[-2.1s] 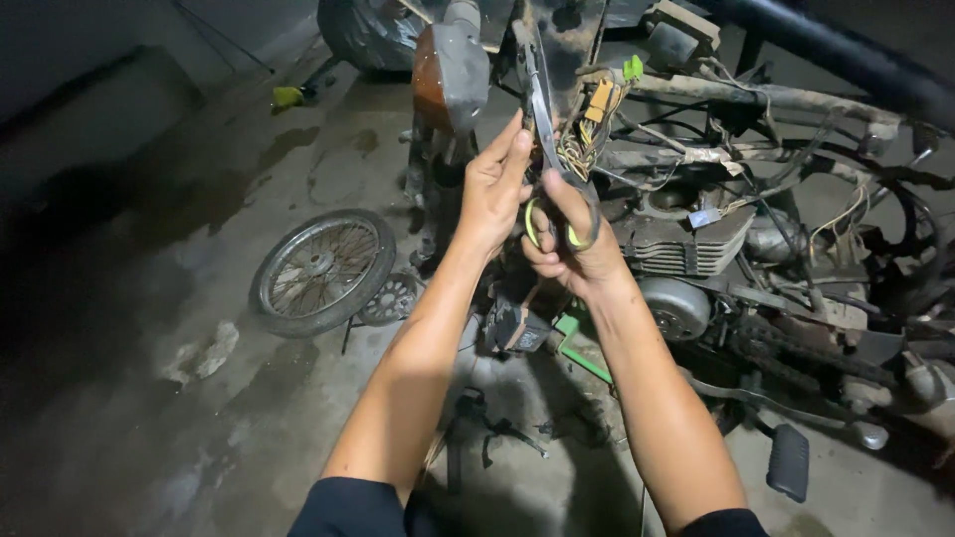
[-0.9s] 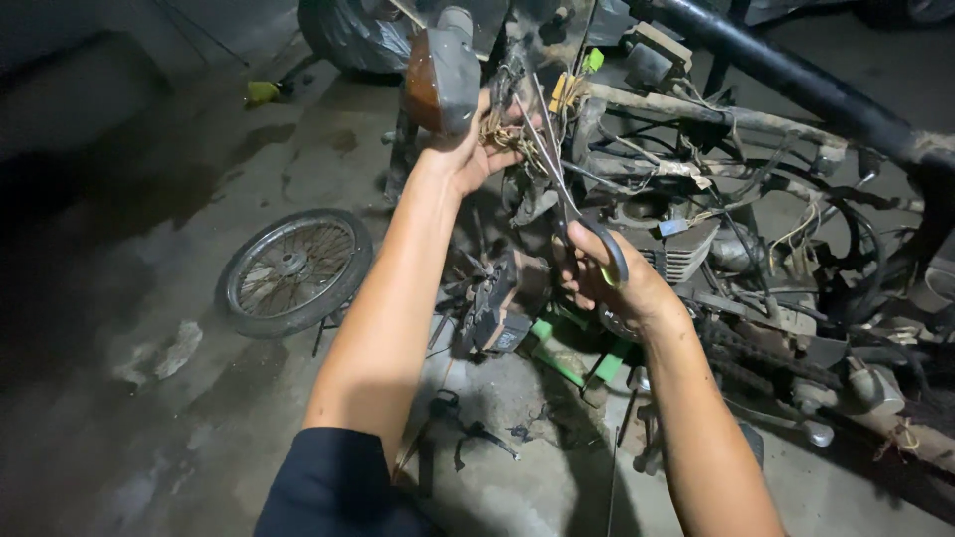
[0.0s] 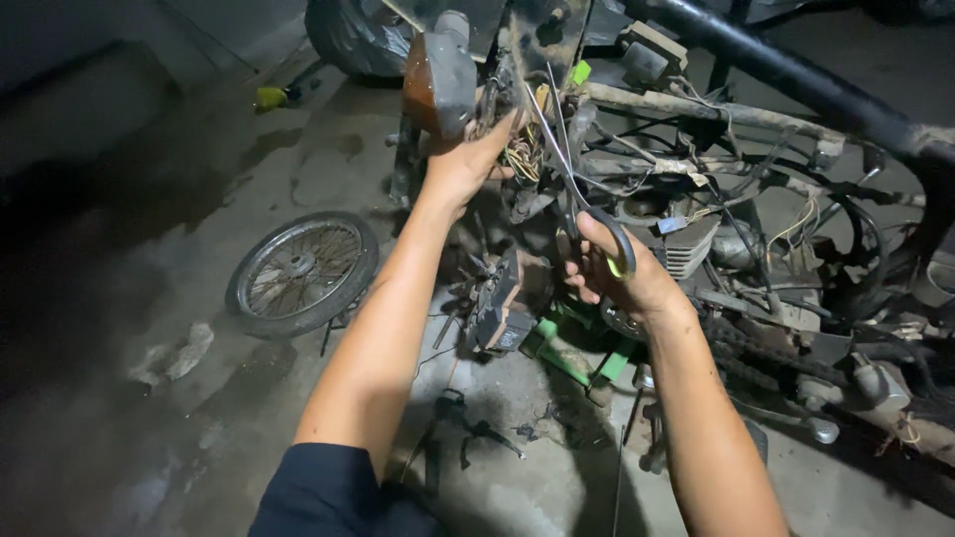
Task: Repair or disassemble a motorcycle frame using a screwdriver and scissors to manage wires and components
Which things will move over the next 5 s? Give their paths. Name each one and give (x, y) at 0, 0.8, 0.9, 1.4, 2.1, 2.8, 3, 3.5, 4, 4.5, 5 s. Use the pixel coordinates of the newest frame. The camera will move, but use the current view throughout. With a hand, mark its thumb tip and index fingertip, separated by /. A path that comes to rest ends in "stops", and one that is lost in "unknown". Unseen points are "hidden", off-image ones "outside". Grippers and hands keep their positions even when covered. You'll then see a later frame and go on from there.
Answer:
scissors with black and yellow-green handles: (573, 182) (571, 182) (572, 181) (565, 183) (540, 193) (511, 204) (511, 200) (510, 204) (512, 212) (510, 210) (508, 204)
left hand: (508, 123)/(493, 115) (500, 110)/(504, 111) (504, 120)/(488, 110) (496, 85)/(497, 72) (483, 138)/(474, 120) (482, 134)/(485, 119) (479, 132)/(490, 125) (478, 135)/(488, 124) (481, 134)/(485, 119) stops
right hand: (580, 218)/(566, 250) (578, 220)/(577, 249) (578, 220)/(575, 253) (589, 205)/(558, 263) (559, 203)/(534, 260) (505, 231)/(500, 262) (517, 227)/(498, 263) (520, 233)/(506, 276) (496, 244)/(524, 275) (493, 245)/(540, 267) (490, 250)/(534, 263)

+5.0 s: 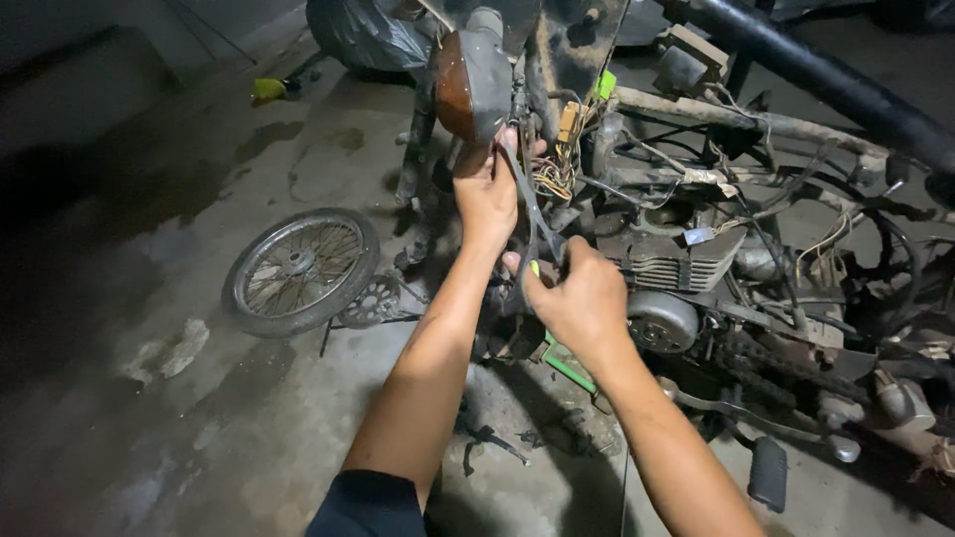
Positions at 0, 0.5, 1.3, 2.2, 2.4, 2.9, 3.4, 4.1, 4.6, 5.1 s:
scissors with black and yellow-green handles: (534, 213) (530, 210) (536, 217) (536, 217) (535, 217) (525, 220) (545, 218) (553, 175) (543, 188) (586, 216)
right hand: (515, 261)/(559, 275) (511, 260)/(556, 268) (517, 261)/(565, 285) (517, 264)/(568, 278) (517, 262)/(565, 283) (505, 251)/(536, 276) (540, 244)/(546, 274) (612, 181)/(560, 248) (596, 210)/(545, 260) (588, 260)/(610, 304)

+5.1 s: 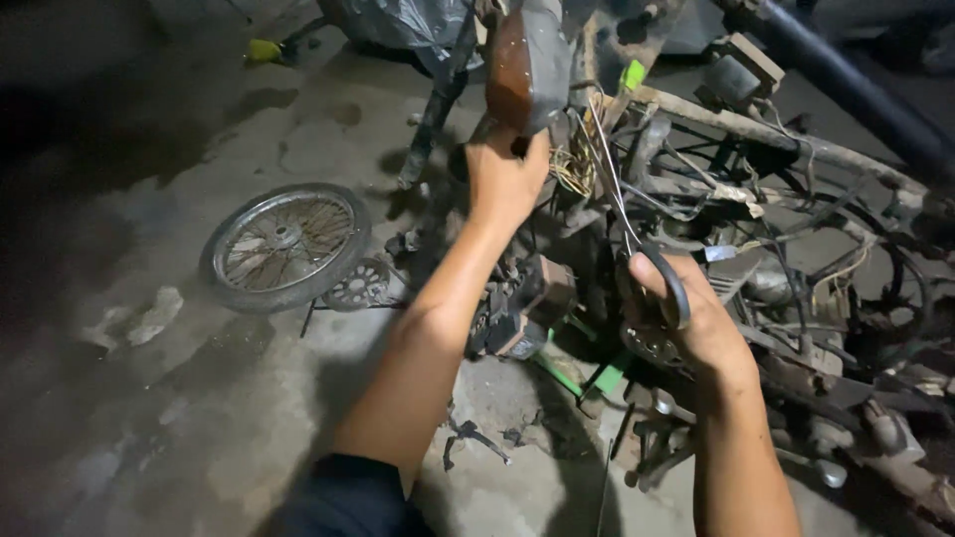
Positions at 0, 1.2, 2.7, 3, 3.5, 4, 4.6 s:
left hand: (541, 126)/(536, 118) (561, 105)/(540, 95) (557, 102)/(531, 90) (542, 98)/(519, 81) (549, 77)/(522, 83) (546, 125)/(536, 121) (557, 125)/(544, 114)
right hand: (622, 267)/(638, 314) (614, 243)/(616, 282) (618, 250)/(646, 284) (615, 252)/(638, 293) (617, 254)/(637, 292) (614, 253)/(623, 297) (645, 237)/(627, 277)

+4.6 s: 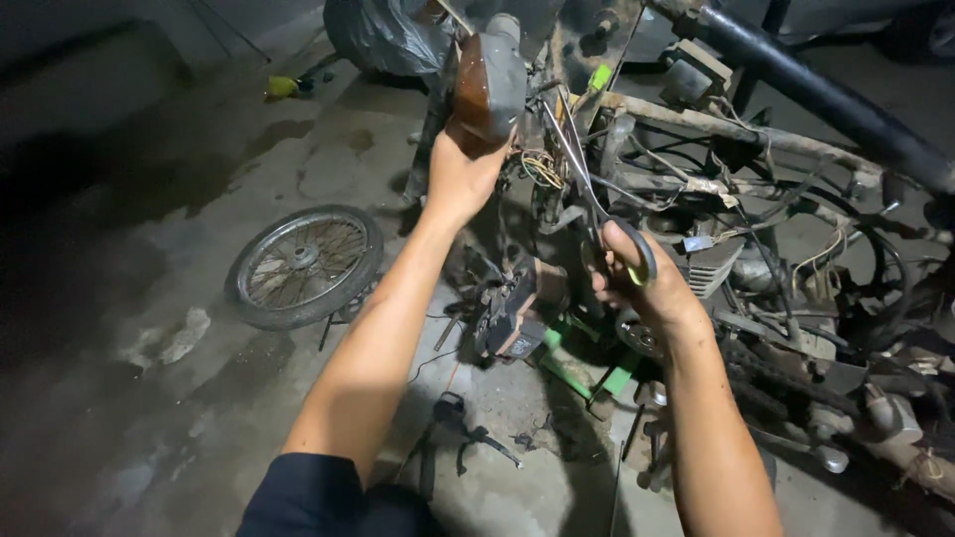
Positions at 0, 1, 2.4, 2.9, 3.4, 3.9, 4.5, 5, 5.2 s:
scissors with black and yellow-green handles: (591, 197) (575, 190) (568, 204) (567, 204) (540, 192) (561, 158) (580, 178) (609, 193) (632, 200)
left hand: (521, 128)/(512, 120) (521, 120)/(516, 107) (523, 121)/(513, 106) (527, 120)/(515, 115) (526, 121)/(512, 107) (525, 123)/(517, 119) (542, 86)/(525, 87) (515, 120)/(531, 125) (498, 123)/(513, 130)
right hand: (607, 223)/(597, 263) (606, 214)/(573, 265) (554, 246)/(597, 266) (549, 246)/(592, 267) (514, 230)/(549, 248) (569, 175)/(556, 229) (578, 201)/(586, 238) (612, 231)/(616, 260) (629, 241)/(633, 265)

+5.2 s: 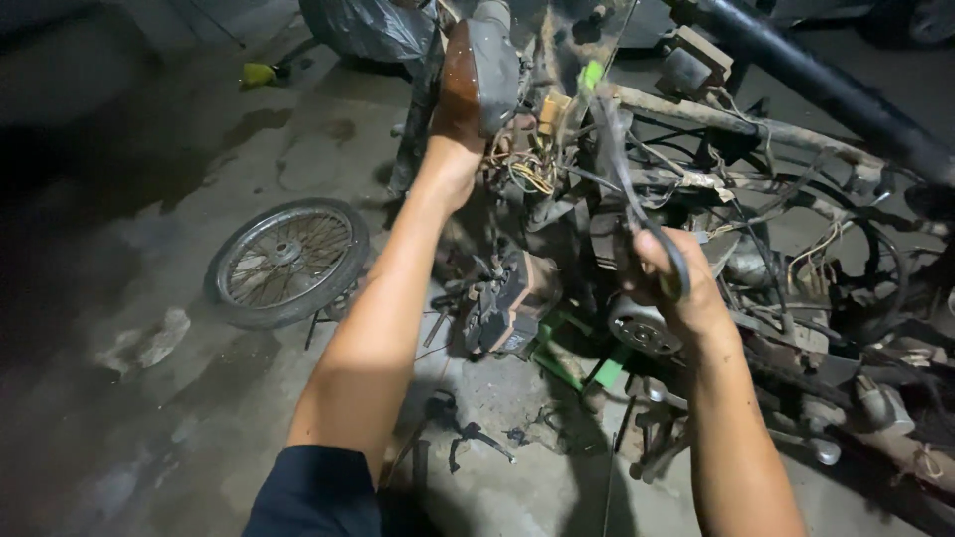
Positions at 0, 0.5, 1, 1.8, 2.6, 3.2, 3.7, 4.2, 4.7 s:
scissors with black and yellow-green handles: (630, 197) (685, 183) (684, 186) (636, 200) (648, 197) (623, 200) (625, 202) (625, 199) (647, 191)
wiring harness with yellow and green connectors: (528, 161) (547, 152) (549, 161) (536, 162) (538, 160) (534, 154) (528, 156) (531, 154) (564, 152)
left hand: (486, 115)/(502, 122) (508, 86)/(523, 93) (512, 89)/(501, 93) (456, 120)/(459, 125) (521, 91)/(519, 77) (503, 113)/(487, 93) (453, 126)/(431, 102) (475, 113)/(477, 122) (522, 108)/(505, 102)
right hand: (627, 241)/(631, 264) (699, 234)/(697, 273) (690, 242)/(665, 263) (637, 242)/(639, 274) (653, 237)/(660, 277) (624, 241)/(625, 272) (630, 243)/(628, 271) (629, 244)/(635, 278) (652, 237)/(656, 264)

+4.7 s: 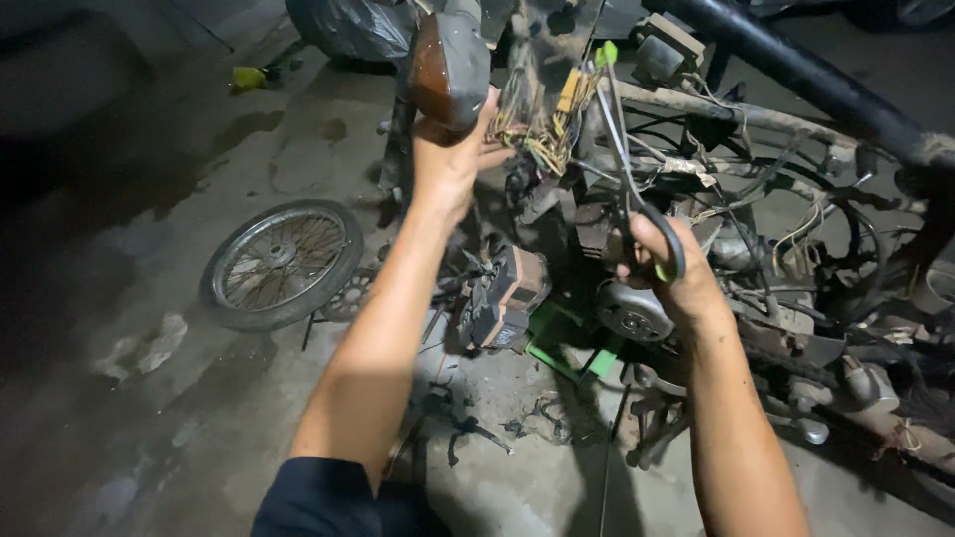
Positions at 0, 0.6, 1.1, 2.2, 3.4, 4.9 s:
scissors with black and yellow-green handles: (627, 179) (628, 180) (623, 189) (676, 172) (680, 73) (595, 59)
wiring harness with yellow and green connectors: (543, 143) (513, 146) (513, 146) (546, 147) (621, 158) (592, 178)
left hand: (499, 101)/(485, 96) (441, 175)/(465, 175) (458, 232)/(456, 228) (540, 49)/(547, 69) (588, 67)/(589, 57) (585, 99)/(561, 71)
right hand: (633, 224)/(638, 252) (632, 222)/(628, 247) (629, 229)/(632, 262) (693, 229)/(668, 252) (697, 129)/(742, 101) (609, 115)/(656, 81)

